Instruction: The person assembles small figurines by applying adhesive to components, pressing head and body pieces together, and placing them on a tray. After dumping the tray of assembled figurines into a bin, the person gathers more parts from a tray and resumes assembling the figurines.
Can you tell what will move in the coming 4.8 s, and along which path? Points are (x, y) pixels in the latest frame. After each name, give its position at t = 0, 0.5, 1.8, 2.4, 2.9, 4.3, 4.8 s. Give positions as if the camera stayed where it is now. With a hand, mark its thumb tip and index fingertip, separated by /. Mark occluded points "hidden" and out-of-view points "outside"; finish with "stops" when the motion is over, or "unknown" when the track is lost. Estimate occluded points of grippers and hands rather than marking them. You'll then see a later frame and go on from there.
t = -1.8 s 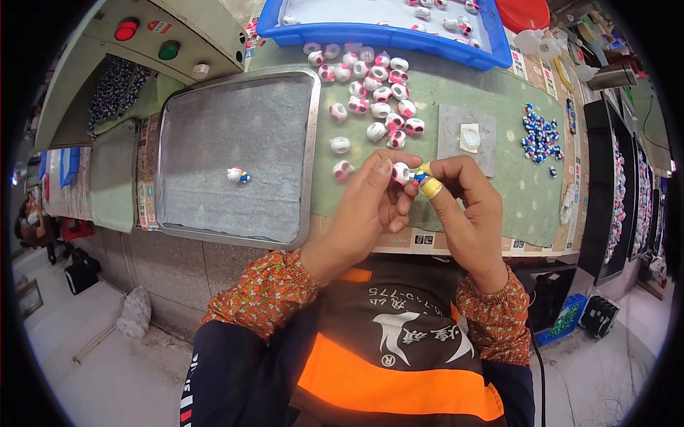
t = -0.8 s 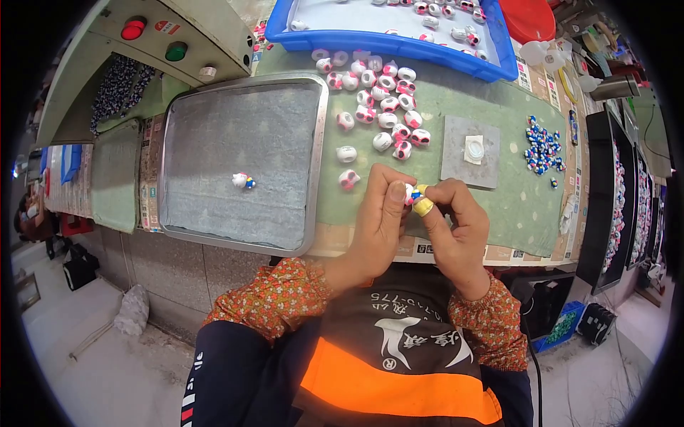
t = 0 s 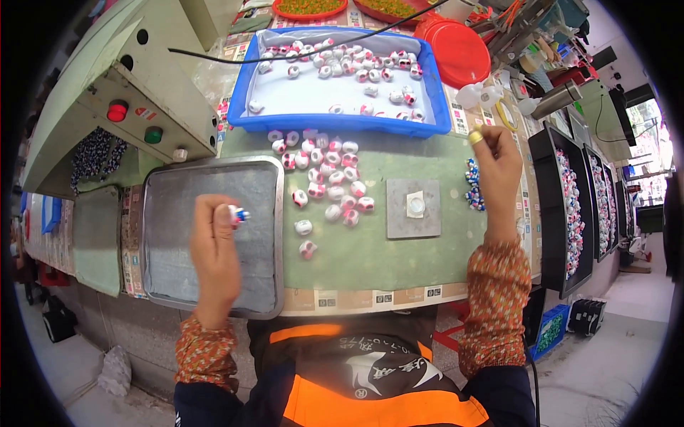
white and pink figurine head: (232, 216) (216, 232) stops
blue figurine body: (243, 216) (225, 227) stops
small translucent glue bottle: (489, 96) (491, 95) (444, 214) (440, 212) (446, 210) (489, 92) (489, 92)
left hand: (221, 206)/(234, 210) (197, 222)/(201, 213) (250, 245)/(259, 236) (250, 243)/(259, 234) (254, 239)/(261, 231) (256, 232)/(263, 220) (275, 243)/(285, 232)
right hand: (474, 136)/(477, 133) (487, 100)/(497, 94) (460, 228)/(454, 203) (459, 221)/(453, 203) (459, 223)/(457, 200) (501, 135)/(501, 132) (499, 166)/(499, 159)

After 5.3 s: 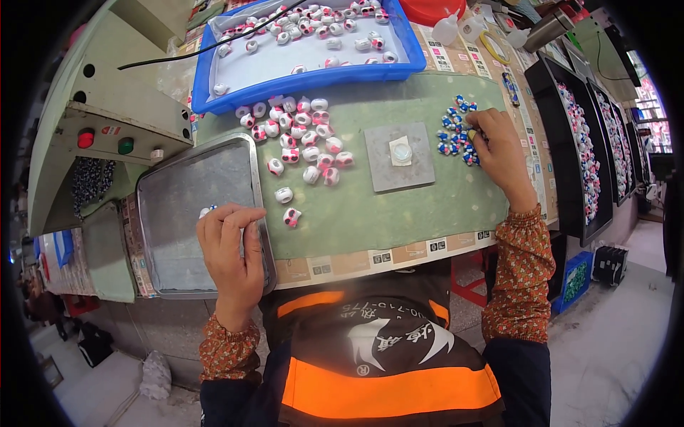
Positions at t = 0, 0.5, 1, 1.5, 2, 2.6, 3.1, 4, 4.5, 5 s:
white and pink figurine head: (292, 218) (292, 218) (292, 218) (292, 218) (304, 212) (321, 203) (341, 193) (358, 197) (361, 203) (362, 209)
blue figurine body: hidden hidden hidden (444, 179) (441, 189) (440, 177) (408, 154) (370, 198) (372, 205) (371, 214)
left hand: (251, 226)/(256, 214) (256, 216)/(265, 205) (271, 202)/(277, 194) (296, 227)/(284, 218) (311, 232)/(308, 217) (314, 201)/(338, 193) (331, 184)/(359, 182) (343, 189)/(372, 187) (354, 196)/(374, 202) (350, 199)/(363, 205)
right hand: (480, 135)/(473, 121) (469, 157)/(463, 146) (464, 165)/(462, 155) (453, 187)/(449, 171) (451, 198)/(444, 182) (445, 184)/(445, 172) (423, 159)/(419, 148) (379, 206)/(384, 195) (381, 214)/(385, 207) (377, 221)/(381, 218)

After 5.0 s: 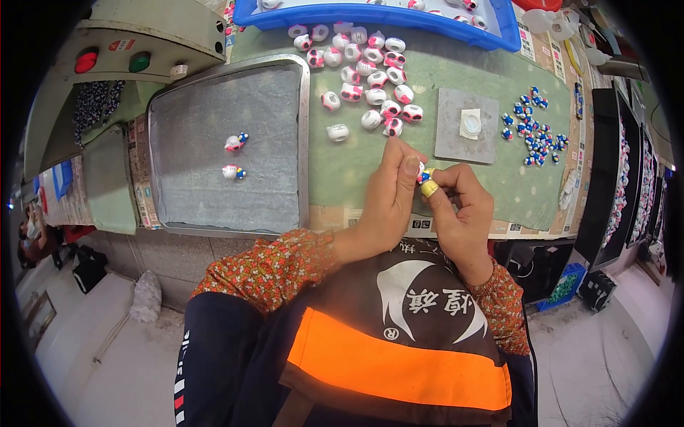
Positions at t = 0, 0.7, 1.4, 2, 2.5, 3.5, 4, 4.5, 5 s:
white and pink figurine head: (419, 171) (357, 150) (241, 142) stops
blue figurine body: (424, 177) (373, 161) (301, 150) (247, 145) stops
white and pink figurine head: (338, 132) (338, 132) (338, 132) (350, 138) (373, 153) (399, 161) (392, 172) (388, 165) (242, 142)
blue figurine body: hidden hidden hidden (498, 143) (481, 126) (417, 166) (401, 177) (395, 166) (250, 140)
left hand: (410, 157)/(417, 165) (341, 127)/(362, 139) (330, 141)/(325, 126) (359, 143)/(362, 124) (366, 146)/(391, 140) (381, 146)/(408, 152) (380, 164)/(400, 166) (374, 150)/(397, 161) (238, 130)/(245, 129)
right hand: (427, 185)/(431, 182) (511, 144)/(511, 138) (509, 153)/(511, 142) (500, 149)/(502, 139) (489, 135)/(490, 122) (429, 174)/(428, 160) (404, 187)/(410, 182) (406, 174)/(414, 169) (515, 129)/(510, 117)

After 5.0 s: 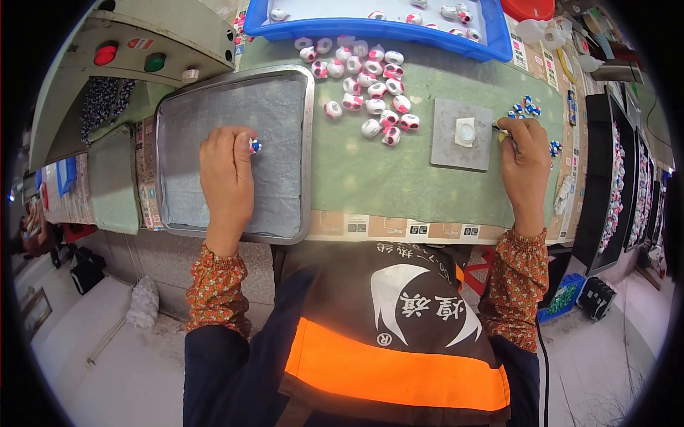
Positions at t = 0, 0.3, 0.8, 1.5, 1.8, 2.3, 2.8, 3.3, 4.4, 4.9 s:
white and pink figurine head: (249, 146) (256, 145) (269, 143) stops
blue figurine body: (256, 145) (263, 148) (275, 153) stops
white and pink figurine head: (391, 136) (391, 136) (394, 141) (400, 150) (390, 162) (393, 165) (394, 166) (396, 174) (259, 138) (273, 139)
blue figurine body: hidden hidden hidden (505, 145) (493, 145) (468, 133) (433, 163) (403, 178) (270, 138) (277, 145)
left hand: (246, 134)/(252, 135) (288, 130)/(284, 120) (396, 144)/(391, 132) (398, 163)/(405, 137) (390, 165)/(404, 156) (384, 155)/(404, 157) (382, 155)/(405, 159) (384, 168)/(402, 164) (256, 133)/(265, 125) (310, 130)/(306, 118)
right hand: (509, 138)/(504, 125) (505, 133)/(501, 118) (514, 153)/(512, 139) (510, 153)/(511, 143) (498, 148)/(497, 142) (480, 140)/(479, 132) (445, 168)/(445, 162) (408, 188)/(415, 181) (525, 137)/(527, 130) (516, 123)/(515, 110)

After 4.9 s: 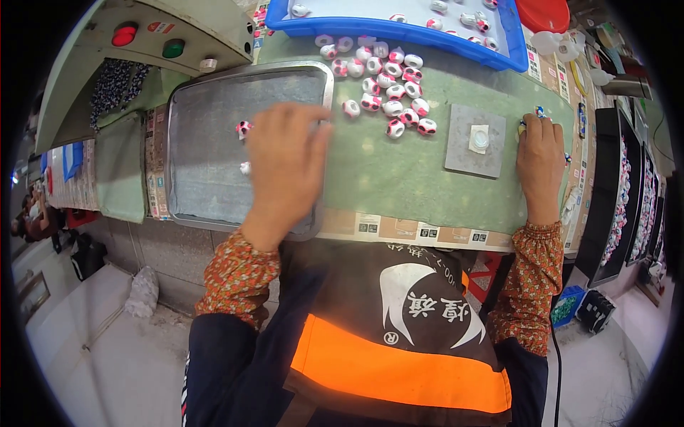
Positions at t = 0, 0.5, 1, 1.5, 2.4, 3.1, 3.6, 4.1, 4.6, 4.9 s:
white and pink figurine head: (395, 128) (403, 134) (392, 139) (409, 166) (417, 179) (408, 186) (359, 153) (297, 116) (244, 90) (244, 90)
blue figurine body: hidden (510, 140) (480, 137) (484, 145) (424, 183) (414, 187) (370, 155) (310, 114) (254, 83) (254, 83)
left hand: (327, 127)/(324, 114) (402, 144)/(397, 129) (399, 145)/(404, 132) (397, 156)/(413, 155) (413, 166)/(415, 172) (396, 171)/(404, 181) (342, 134)/(360, 148) (256, 119)/(254, 117) (423, 131)/(422, 119) (425, 140)/(428, 124)
right hand: (528, 133)/(527, 120) (515, 145)/(515, 137) (490, 146)/(491, 136) (487, 154)/(491, 147) (431, 191)/(437, 185) (415, 193)/(420, 190) (477, 155)/(481, 155) (538, 122)/(533, 107) (537, 129)/(538, 121) (522, 169)/(524, 159)

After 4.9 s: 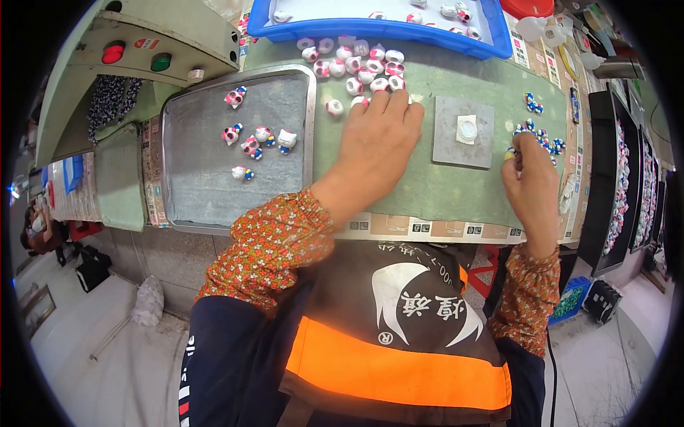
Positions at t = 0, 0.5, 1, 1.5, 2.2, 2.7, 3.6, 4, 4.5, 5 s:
white and pink figurine head: (408, 129) (402, 143) (373, 158) (386, 154) (396, 159) (399, 167) (374, 161) (324, 163) (267, 168) (267, 168)
blue figurine body: (512, 152) (499, 164) (502, 161) (482, 134) (471, 128) (410, 170) (383, 165) (323, 162) (258, 162) (258, 162)
left hand: (412, 135)/(413, 118) (413, 151)/(410, 137) (374, 159)/(391, 147) (392, 160)/(406, 148) (380, 144)/(410, 150) (383, 157)/(405, 160) (354, 142)/(380, 154) (244, 129)/(250, 130) (371, 123)/(367, 110) (385, 131)/(385, 116)
right hand: (514, 157)/(515, 146) (503, 172)/(504, 156) (506, 169)/(508, 157) (487, 139)/(487, 131) (481, 140)/(477, 127) (416, 179)/(419, 171) (456, 159)/(463, 159) (526, 136)/(529, 134) (517, 142)/(521, 129) (497, 163)/(501, 152)

